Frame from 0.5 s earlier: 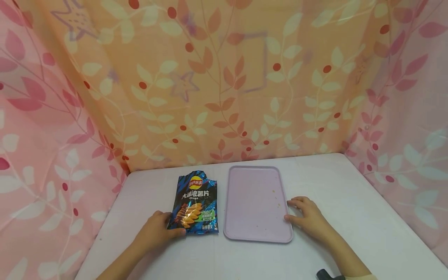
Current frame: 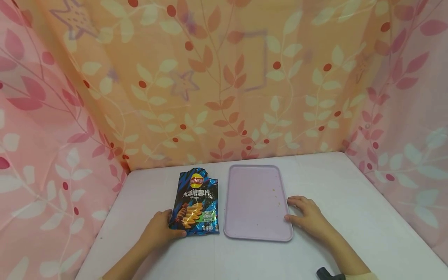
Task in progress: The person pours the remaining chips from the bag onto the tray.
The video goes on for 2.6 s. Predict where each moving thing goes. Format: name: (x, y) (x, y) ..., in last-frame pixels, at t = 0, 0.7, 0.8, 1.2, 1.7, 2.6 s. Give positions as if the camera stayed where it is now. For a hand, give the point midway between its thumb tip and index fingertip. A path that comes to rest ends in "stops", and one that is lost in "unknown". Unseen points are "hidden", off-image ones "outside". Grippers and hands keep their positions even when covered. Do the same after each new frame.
left hand: (177, 224) (179, 225) (179, 224) (179, 221) (182, 216) (182, 213)

